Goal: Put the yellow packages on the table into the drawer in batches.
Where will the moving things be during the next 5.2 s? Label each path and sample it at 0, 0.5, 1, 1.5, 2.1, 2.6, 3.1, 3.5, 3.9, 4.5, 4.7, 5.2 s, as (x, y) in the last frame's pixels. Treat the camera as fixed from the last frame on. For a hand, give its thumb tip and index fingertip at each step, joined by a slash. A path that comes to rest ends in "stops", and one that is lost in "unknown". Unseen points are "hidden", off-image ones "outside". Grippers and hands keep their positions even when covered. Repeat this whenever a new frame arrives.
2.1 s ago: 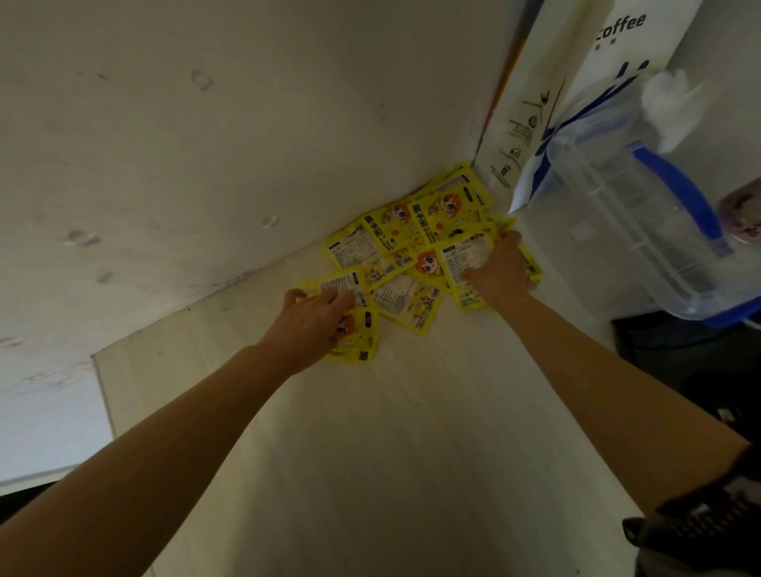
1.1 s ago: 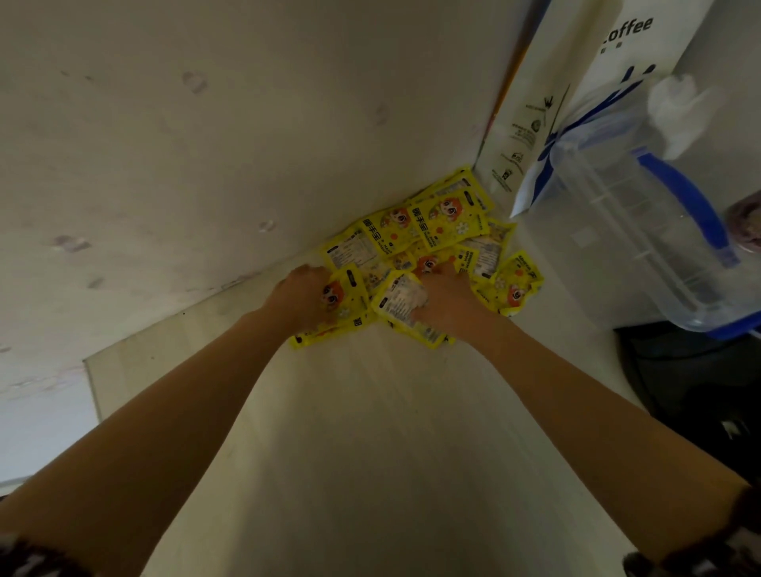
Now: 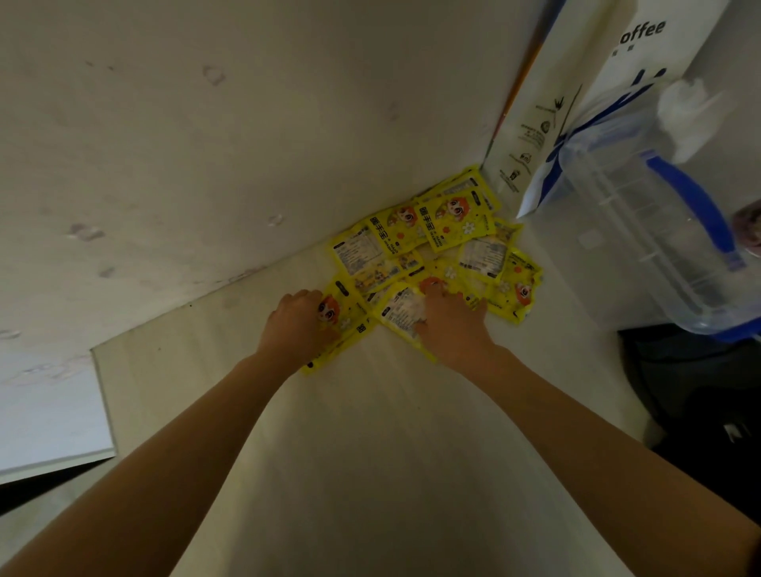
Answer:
bunch of yellow packets: (338, 321) (334, 331) (327, 385) (329, 483) outside outside outside outside outside outside outside outside
bunch of yellow packets: (408, 313) (432, 302) (462, 349) (460, 491) outside outside outside outside hidden outside outside outside
left hand: (346, 324)/(320, 313) (342, 337)/(323, 321) (341, 386)/(329, 372) (344, 491)/(334, 462) outside outside outside outside outside outside outside outside
right hand: (418, 319)/(431, 284) (428, 307)/(450, 283) (454, 352)/(468, 336) (457, 506)/(470, 479) outside outside outside unknown

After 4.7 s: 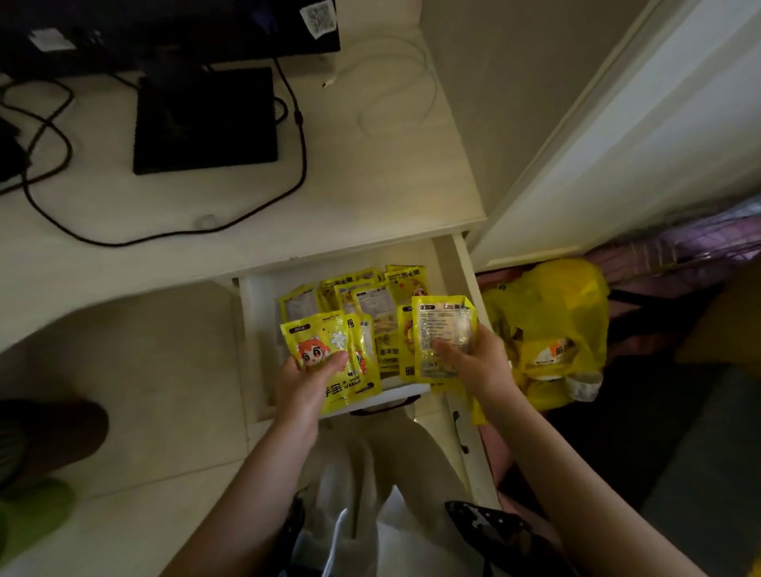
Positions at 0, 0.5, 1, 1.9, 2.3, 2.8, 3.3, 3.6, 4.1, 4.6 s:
bunch of yellow packets: (331, 359) (345, 318) (351, 304) (357, 310) (357, 310) (357, 310) (357, 310) hidden hidden hidden
bunch of yellow packets: (438, 338) (418, 296) (407, 294) (405, 292) (405, 292) (405, 292) (405, 292) hidden hidden hidden
left hand: (350, 354)/(330, 345) (363, 311)/(339, 312) (361, 303)/(337, 305) (343, 341)/(321, 333) (282, 385)/(277, 374) (169, 515)/(165, 498) outside outside outside outside
right hand: (436, 341)/(443, 330) (415, 294)/(423, 289) (403, 290)/(411, 285) (433, 304)/(432, 300) (376, 316)/(369, 300) (230, 427)/(223, 414) outside outside outside outside

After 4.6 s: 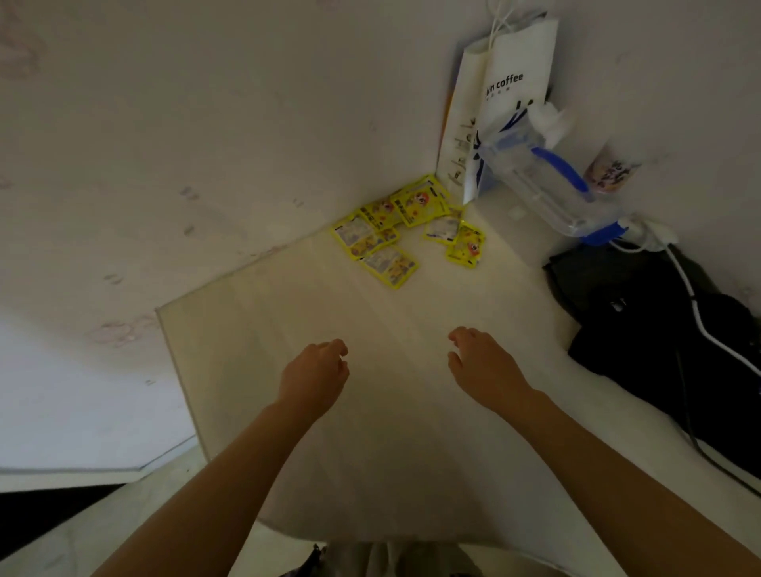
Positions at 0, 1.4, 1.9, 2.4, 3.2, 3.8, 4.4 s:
bunch of yellow packets: (389, 264) (397, 271) (397, 273) (389, 226) (382, 241) (369, 244) (357, 246)
bunch of yellow packets: (466, 245) (469, 250) (470, 254) (443, 216) (429, 209) (426, 208) (445, 222)
left hand: (343, 353)/(345, 345) (400, 257)/(408, 243) (394, 273)/(396, 260) (392, 217)/(389, 203) (389, 231)/(385, 207) (370, 238)/(360, 220) (363, 242)/(350, 215)
right hand: (452, 348)/(451, 333) (457, 249)/(488, 241) (461, 250)/(480, 247) (434, 213)/(441, 213) (418, 206)/(426, 205) (419, 208)/(428, 203) (446, 221)/(450, 219)

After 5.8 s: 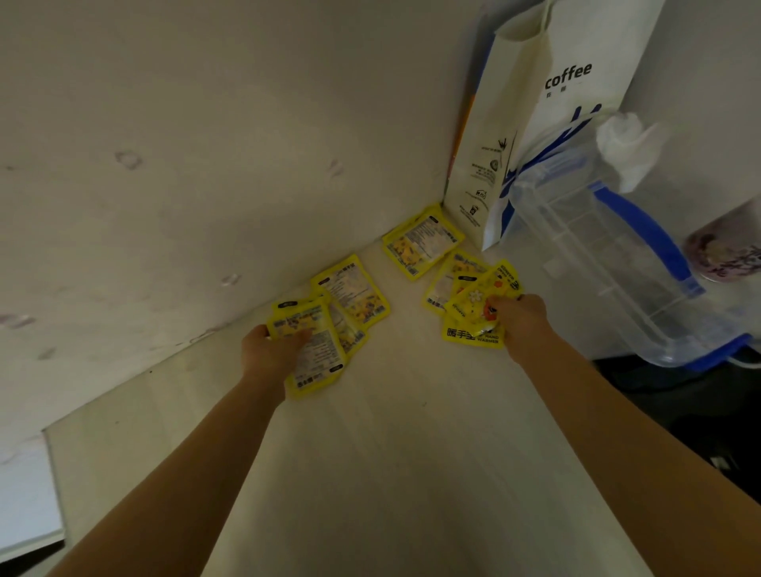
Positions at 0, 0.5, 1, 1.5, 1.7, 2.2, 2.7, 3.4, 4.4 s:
bunch of yellow packets: (314, 345) (316, 389) (320, 445) outside outside outside outside hidden outside
bunch of yellow packets: (482, 307) (489, 345) (514, 383) outside outside outside outside hidden outside
left hand: (312, 330)/(297, 327) (315, 369)/(299, 363) (315, 424)/(301, 414) (306, 559)/(302, 542) outside outside outside outside outside
right hand: (489, 312)/(488, 314) (494, 345)/(488, 339) (521, 386)/(514, 378) outside outside outside outside unknown

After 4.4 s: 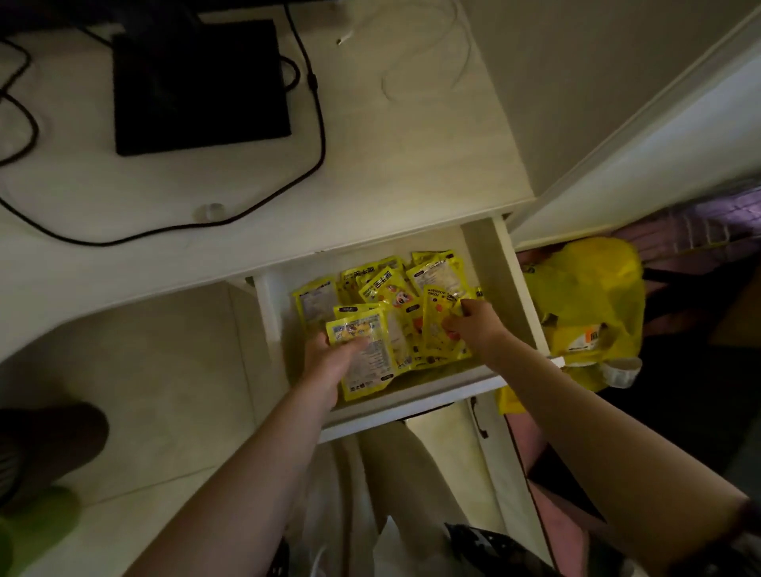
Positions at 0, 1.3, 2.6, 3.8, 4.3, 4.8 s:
bunch of yellow packets: (367, 350) (360, 366) hidden hidden hidden hidden
bunch of yellow packets: (441, 324) (428, 341) hidden hidden hidden hidden
left hand: (372, 336)/(352, 333) (290, 378)/(283, 361) outside outside outside outside
right hand: (449, 326)/(446, 322) (436, 306)/(430, 304) outside outside outside outside

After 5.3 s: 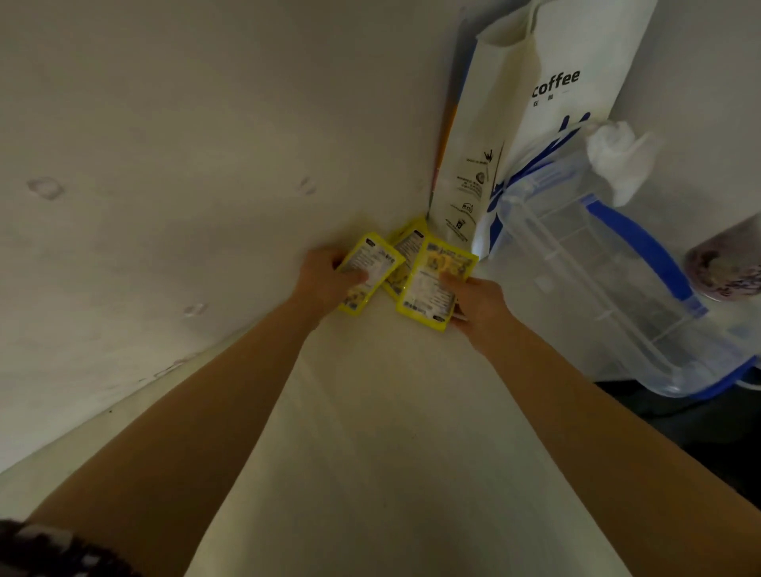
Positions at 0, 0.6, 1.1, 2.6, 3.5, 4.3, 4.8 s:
yellow packets with white labels: (367, 271) (405, 268) (410, 289) (353, 573) outside hidden hidden
yellow packets with white labels: (435, 282) (441, 290) (487, 329) outside outside hidden hidden
left hand: (363, 276)/(360, 271) (392, 257)/(386, 258) (393, 275)/(385, 275) (341, 551)/(349, 546) outside unknown
right hand: (438, 277)/(436, 285) (445, 282)/(440, 290) (485, 333)/(481, 325) outside outside unknown

